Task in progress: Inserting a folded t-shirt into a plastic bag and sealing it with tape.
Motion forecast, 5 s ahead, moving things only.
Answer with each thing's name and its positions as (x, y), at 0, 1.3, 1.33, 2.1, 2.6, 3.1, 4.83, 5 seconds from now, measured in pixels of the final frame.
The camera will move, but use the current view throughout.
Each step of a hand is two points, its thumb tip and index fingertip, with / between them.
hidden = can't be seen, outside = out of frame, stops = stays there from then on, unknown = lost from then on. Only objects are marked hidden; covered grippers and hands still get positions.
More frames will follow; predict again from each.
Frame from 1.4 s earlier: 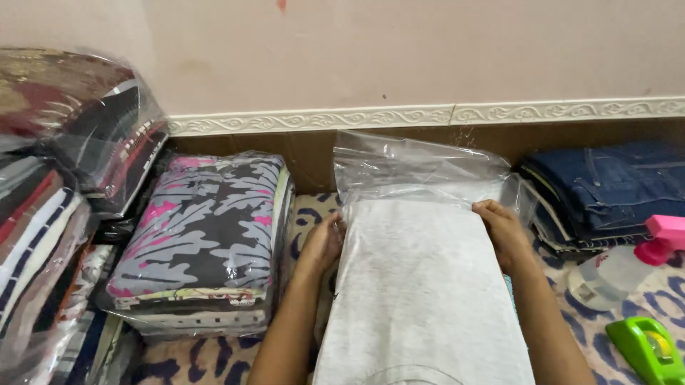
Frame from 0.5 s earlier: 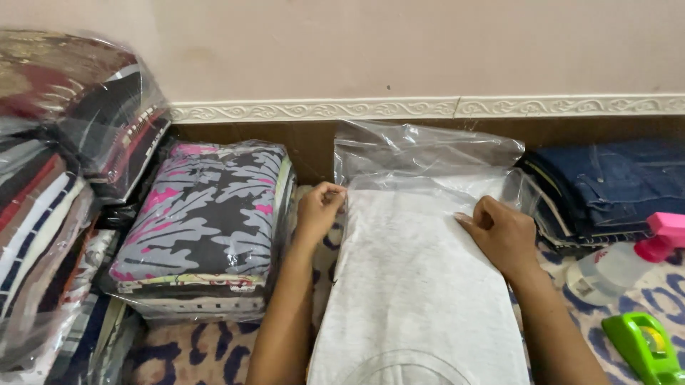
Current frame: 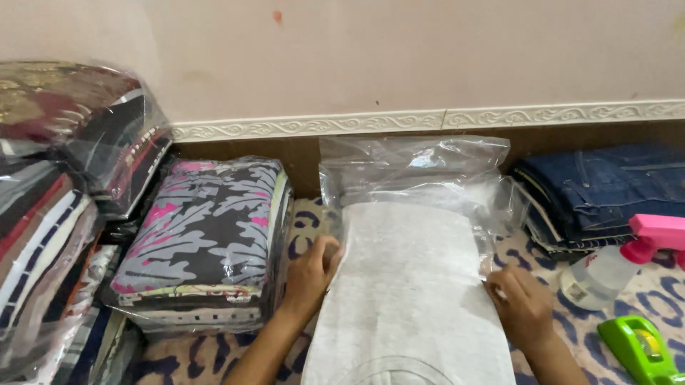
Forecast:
clear plastic bag: (412, 192) (405, 235) (407, 236) (424, 259) (417, 266) (407, 271) (407, 271) (405, 284)
left hand: (342, 253)/(335, 247) outside/(502, 332) outside/(501, 333) (347, 305)/(353, 277) (332, 319)/(332, 311) (312, 238)/(309, 236) (323, 223)/(322, 231) (344, 214)/(345, 232)
right hand: (481, 276)/(491, 289) (497, 308)/(502, 314) (500, 319)/(505, 326) (501, 366)/(512, 376) (504, 364)/(512, 361) (538, 252)/(524, 238) (499, 252)/(480, 252) (476, 248)/(466, 250)

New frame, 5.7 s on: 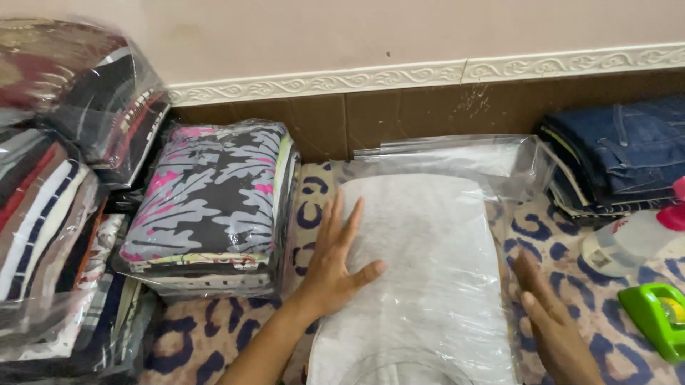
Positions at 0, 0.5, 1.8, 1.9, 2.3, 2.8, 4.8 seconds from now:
stack of folded t-shirts with white one on top: (417, 287) (415, 290) (406, 290) (404, 291) (405, 297) (399, 293) (409, 275)
clear plastic bag: (417, 273) (410, 281) (397, 281) (397, 280) (396, 293) (386, 298) (407, 283)
left hand: (378, 261)/(357, 201) (361, 311)/(354, 254) (424, 293)/(413, 207) (436, 304)/(427, 221) (431, 323)/(435, 250) (328, 268)/(309, 235) (322, 360)/(322, 356)
right hand: (518, 293)/(519, 262) (514, 357)/(500, 297) (481, 221)/(488, 172) (444, 205)/(448, 163) (437, 239)/(441, 197) (454, 273)/(453, 222) outside

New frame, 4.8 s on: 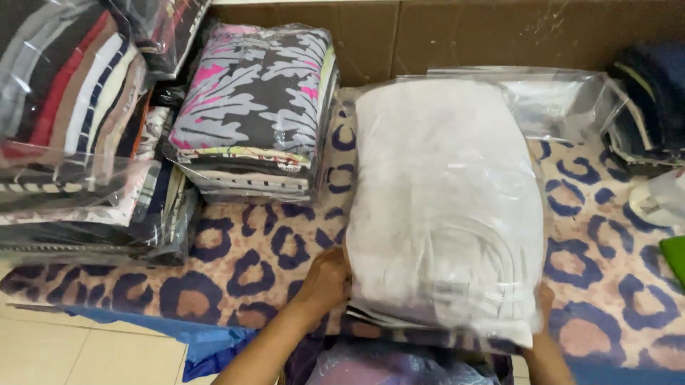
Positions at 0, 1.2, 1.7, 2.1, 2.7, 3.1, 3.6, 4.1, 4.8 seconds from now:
stack of folded t-shirts with white one on top: (444, 209) (468, 221) (444, 185) (431, 183) (433, 184) (429, 191) (429, 181) (438, 177) (435, 175)
clear plastic bag: (444, 214) (461, 237) (441, 219) (429, 218) (429, 205) (426, 212) (425, 213) (432, 215) (434, 211)
left hand: (349, 277)/(350, 274) (341, 332)/(342, 323) (307, 322)/(319, 294) (384, 317)/(426, 313) (388, 333)/(420, 324) (405, 361)/(435, 345) (373, 327)/(362, 285) (377, 282)/(348, 215) (386, 365)/(407, 298)
right hand: (516, 361)/(522, 352) (416, 311)/(394, 310) (393, 286)/(375, 270) unknown

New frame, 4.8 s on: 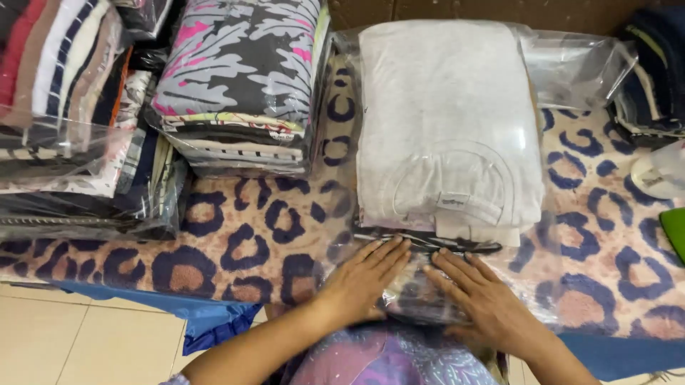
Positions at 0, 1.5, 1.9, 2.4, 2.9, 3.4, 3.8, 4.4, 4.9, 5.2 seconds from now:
clear plastic bag: (444, 171) (444, 157) (445, 155) (445, 154) (448, 158) (446, 152) (446, 148) (446, 144) (455, 144) (449, 143)
left hand: (393, 324)/(417, 257) (406, 249)/(426, 259) (410, 242)/(422, 261) (411, 241)/(417, 250) (362, 256)/(376, 230) (430, 251)/(438, 241) (424, 248)/(424, 256) (439, 243)/(428, 250) (439, 242)/(425, 250) (438, 241)/(419, 249)
right hand: (448, 336)/(425, 274) (477, 252)/(459, 270) (483, 262)/(463, 256) (451, 256)/(438, 236) (454, 249)/(440, 240) (452, 262)/(440, 257) (471, 252)/(467, 245) (457, 237)/(449, 233) (447, 244)/(448, 236) (449, 236)/(445, 235)

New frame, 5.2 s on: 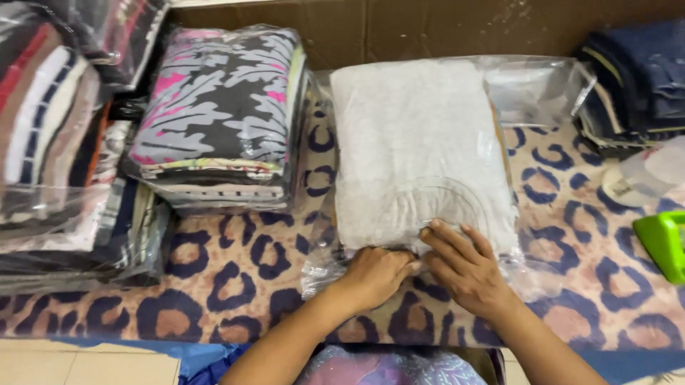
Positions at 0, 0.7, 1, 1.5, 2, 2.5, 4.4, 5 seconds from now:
left hand: (421, 265)/(405, 274) (421, 247)/(444, 182) (414, 215)/(441, 185) (414, 233)/(431, 205) (411, 240)/(428, 210) stops
right hand: (430, 261)/(427, 260) (430, 258)/(427, 254) (432, 254)/(430, 251) (430, 246)/(431, 245) (438, 251)/(449, 249) (674, 254)/outside outside/(676, 259) outside

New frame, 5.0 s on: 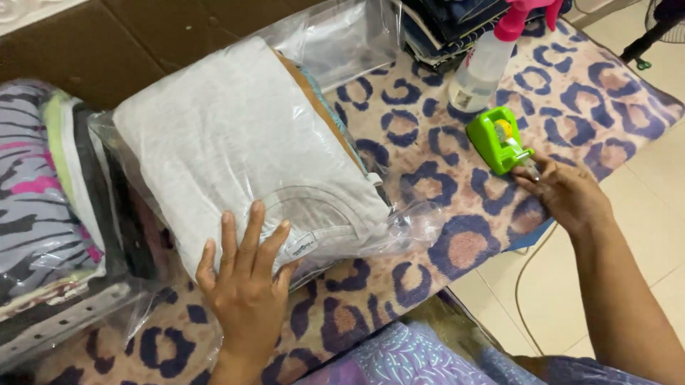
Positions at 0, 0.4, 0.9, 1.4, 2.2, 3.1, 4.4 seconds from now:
clear plastic bag: (259, 171) (265, 172) (261, 180) (257, 185) (262, 177) (263, 177) (252, 185)
piece of clear tape: (529, 166) (534, 160) (537, 163) (356, 352) (313, 262) (307, 257) (297, 269)
right hand: (541, 182)/(547, 181) (533, 181)/(543, 182) (547, 170)/(550, 175) (359, 358)/(350, 362) (315, 261)/(315, 256) (316, 258)/(321, 251) (304, 276)/(308, 273)

